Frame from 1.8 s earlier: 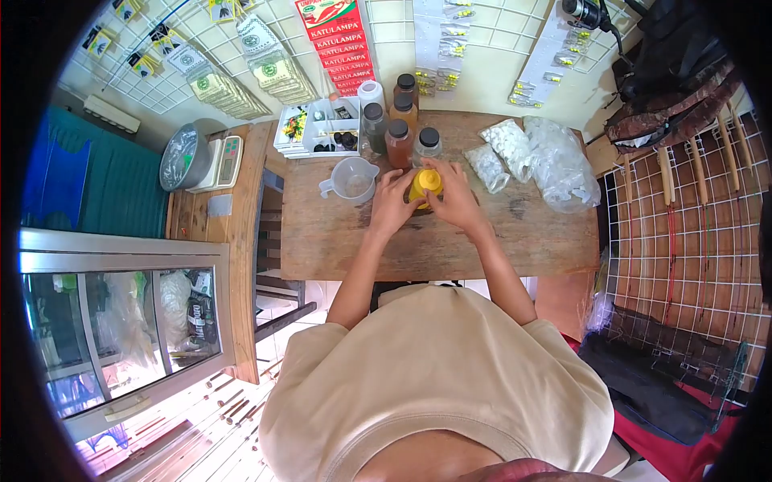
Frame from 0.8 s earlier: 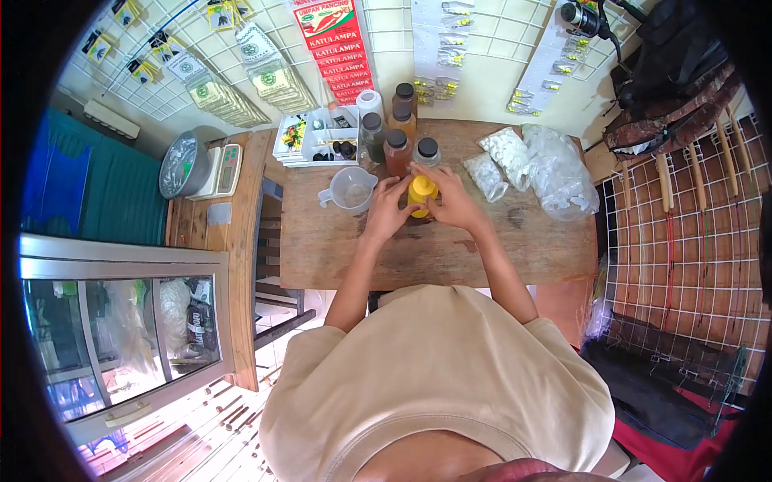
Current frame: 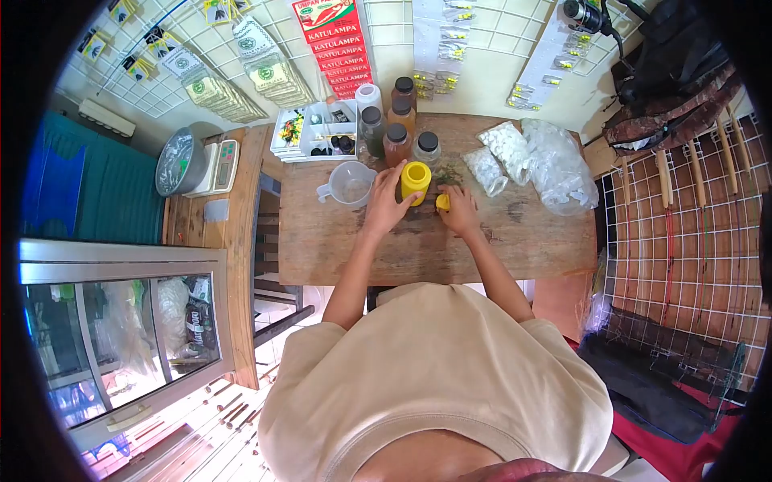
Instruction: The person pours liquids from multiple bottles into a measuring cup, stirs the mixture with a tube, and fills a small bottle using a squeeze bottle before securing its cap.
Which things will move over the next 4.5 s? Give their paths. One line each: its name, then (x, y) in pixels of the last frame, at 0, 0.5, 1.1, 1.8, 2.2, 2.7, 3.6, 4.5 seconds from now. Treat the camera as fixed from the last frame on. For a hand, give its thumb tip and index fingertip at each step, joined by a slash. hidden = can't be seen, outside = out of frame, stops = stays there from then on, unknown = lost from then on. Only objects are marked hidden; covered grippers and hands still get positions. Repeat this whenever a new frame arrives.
clear plastic measuring cup: (351, 183) (350, 184) (346, 191) (348, 192) (332, 168) (372, 128) (443, 156) (437, 159)
left hand: (418, 196)/(403, 161) (354, 185)/(331, 165) (335, 194)/(333, 183) (343, 209)/(336, 183) (333, 189)/(318, 160) (364, 156)/(347, 126) (420, 189)/(409, 159) (413, 192)/(407, 163)
right hand: (441, 211)/(441, 187) (415, 220)/(424, 206) (350, 216)/(381, 179) (359, 218)/(382, 190) (356, 193)/(374, 163) (404, 161)/(424, 127) (474, 166)/(468, 135) (442, 161)/(431, 138)

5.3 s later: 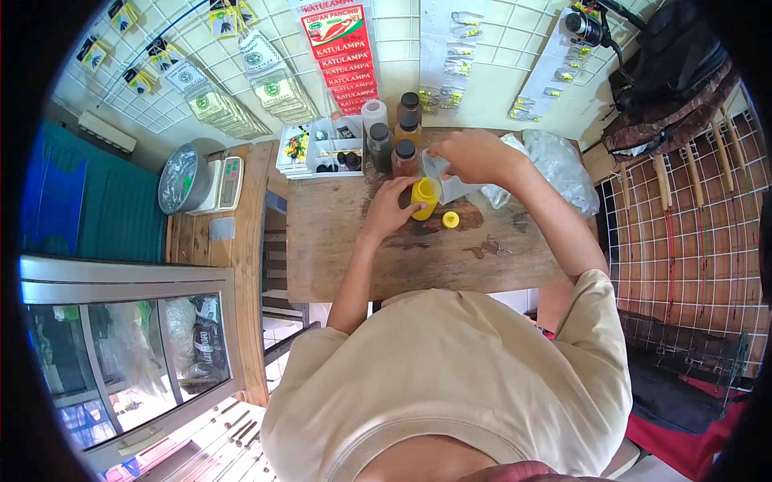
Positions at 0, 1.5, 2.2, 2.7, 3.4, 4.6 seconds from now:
yellow squeeze bottle: (425, 199) (424, 198) (424, 198) (424, 198) (428, 201) (437, 210)
yellow nozzle cap: (450, 219) (450, 219) (450, 219) (448, 221) (453, 190) (443, 198)
clear plastic measuring cup: (448, 175) (372, 189) (379, 211) (373, 210) stops
left hand: (424, 206)/(418, 180) (353, 211)/(339, 182) (361, 230)/(353, 205) (399, 225)/(396, 203) (437, 210)/(419, 181) (439, 218)/(430, 188)
right hand: (450, 175)/(434, 157) (373, 215)/(395, 175) (384, 236)/(402, 210) (443, 228)/(446, 215) (463, 194)/(465, 187) (439, 207)/(448, 176)

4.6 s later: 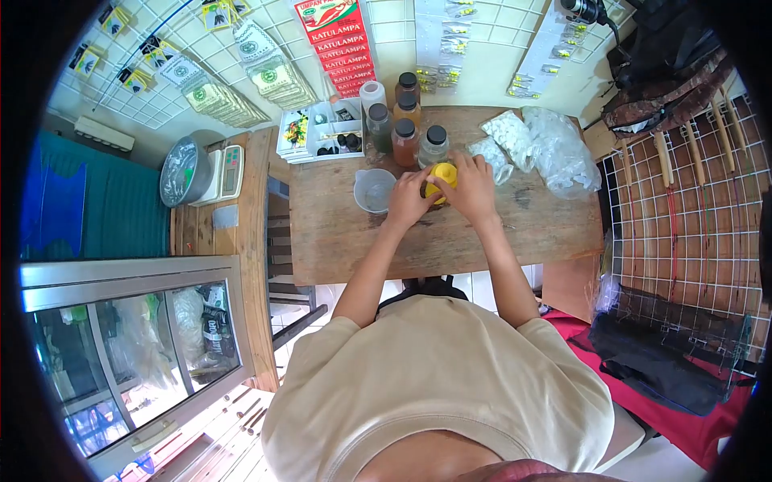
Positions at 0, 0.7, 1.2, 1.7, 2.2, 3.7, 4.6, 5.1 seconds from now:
yellow squeeze bottle: (439, 187) (439, 186) (438, 184) (442, 186) (441, 186) (474, 187) (468, 184) (468, 184)
yellow nozzle cap: (444, 175) (446, 175) (443, 172) (446, 176) (446, 177) (483, 175) stops
left hand: (441, 194)/(431, 166) (443, 198)/(436, 169) (440, 192)/(429, 165) (442, 197)/(434, 168) (443, 195)/(433, 159) (495, 170)/(491, 152) (561, 193)/(562, 183) (550, 198)/(554, 177)
right hand: (440, 184)/(449, 153) (443, 185)/(441, 156) (438, 178)/(444, 160) (442, 188)/(449, 163) (445, 180)/(459, 163) (494, 187)/(494, 170) (565, 195)/(566, 180) (565, 195)/(563, 180)

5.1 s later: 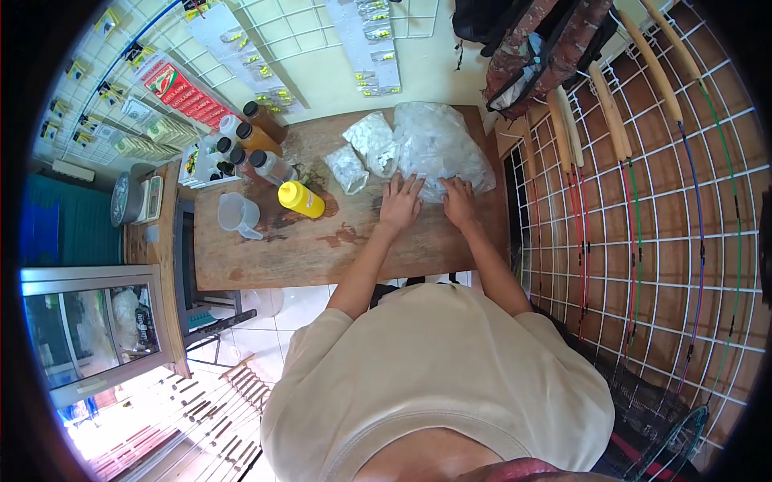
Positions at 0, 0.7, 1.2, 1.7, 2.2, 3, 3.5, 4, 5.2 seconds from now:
yellow squeeze bottle: (303, 200) (303, 200) (303, 200) (303, 200) (297, 191) (286, 147) (282, 147) (273, 143) (262, 141)
yellow nozzle cap: (289, 193) (289, 193) (289, 193) (289, 193) (288, 185) (257, 183) (252, 185) (248, 185) (241, 187)
small translucent dropper bottle: hidden (419, 174) (315, 149) (246, 184) (256, 194) stops
left hand: (419, 203)/(422, 178) (411, 187)/(410, 164) (319, 164)/(312, 143) (252, 191)/(246, 175) (260, 202)/(257, 186) stops
right hand: (443, 198)/(439, 180) (417, 180)/(420, 152) (323, 161)/(324, 127) (280, 206)/(294, 158) (286, 205)/(295, 173) (276, 175)/(251, 168) (273, 175)/(248, 170) (267, 176)/(244, 172) (260, 177)/(238, 176)

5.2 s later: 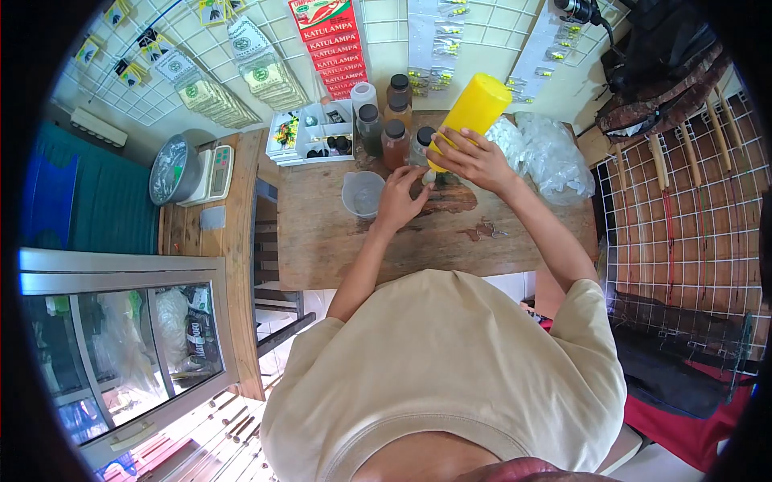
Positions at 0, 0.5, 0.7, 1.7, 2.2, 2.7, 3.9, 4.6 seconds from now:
yellow squeeze bottle: (472, 119) (471, 121) (475, 123) (461, 166) (456, 170) stops
yellow nozzle cap: (439, 163) (439, 164) (440, 165) (463, 147) (463, 155) stops
small translucent dropper bottle: (428, 178) (428, 179) (428, 180) (426, 184) (438, 187) (468, 191) (485, 188) (500, 185)
left hand: (429, 187)/(425, 170) (429, 187)/(426, 170) (429, 188)/(426, 170) (428, 192)/(424, 176) (439, 197)/(436, 179) (469, 200)/(464, 184) (486, 196)/(481, 182) (500, 192)/(496, 179)
right hand: (453, 157)/(429, 149) (453, 158)/(431, 151) (454, 159)/(431, 151) (449, 169)/(470, 139) (445, 174)/(466, 150) (479, 182)/(491, 157) (488, 185)/(488, 182) (509, 177)/(505, 172)

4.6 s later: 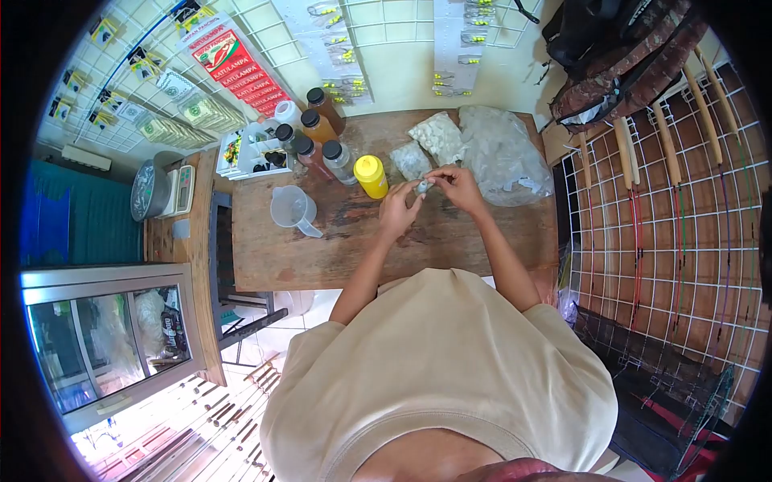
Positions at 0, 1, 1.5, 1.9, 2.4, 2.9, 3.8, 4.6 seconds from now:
small translucent dropper bottle: (422, 189) (442, 180) (438, 173) (434, 172) (444, 171) (451, 170) (459, 165) (448, 170)
small dropper tip: (428, 181) (447, 174) (444, 166) (439, 167) hidden hidden hidden hidden
left hand: (422, 198)/(418, 183) (445, 185)/(443, 170) (442, 177)/(437, 165) (438, 178)/(433, 165) (445, 177)/(442, 165) (450, 178)/(449, 165) (458, 174)/(454, 160) (445, 187)/(440, 168)
right hand: (431, 181)/(427, 176) (453, 174)/(449, 166) (457, 174)/(450, 170) (455, 171)/(453, 163) (454, 171)/(450, 157) (458, 171)/(459, 159) (467, 167)/(468, 152) (458, 186)/(458, 163)

